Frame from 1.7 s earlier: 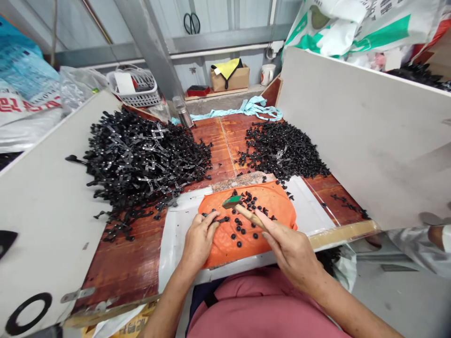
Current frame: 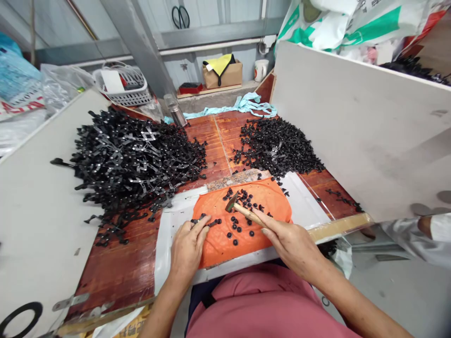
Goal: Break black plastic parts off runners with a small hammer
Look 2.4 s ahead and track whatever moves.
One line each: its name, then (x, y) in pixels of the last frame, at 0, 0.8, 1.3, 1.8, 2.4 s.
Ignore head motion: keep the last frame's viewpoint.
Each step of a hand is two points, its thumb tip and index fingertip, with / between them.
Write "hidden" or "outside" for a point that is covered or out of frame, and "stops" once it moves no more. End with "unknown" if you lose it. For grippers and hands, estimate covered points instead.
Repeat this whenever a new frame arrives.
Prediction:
small wooden-handled hammer: (251, 215) (232, 217) (209, 224) (241, 210) (258, 222)
black plastic runner: (209, 223) (202, 225) (187, 241) (200, 233) (213, 230)
left hand: (205, 227)/(209, 216) (198, 231)/(204, 222) (185, 249)/(190, 241) (200, 236)/(203, 234) (211, 235)/(209, 235)
right hand: (267, 229)/(251, 208) (238, 225)/(238, 223) (218, 225)/(218, 226) (248, 224)/(243, 220) (267, 237)/(257, 229)

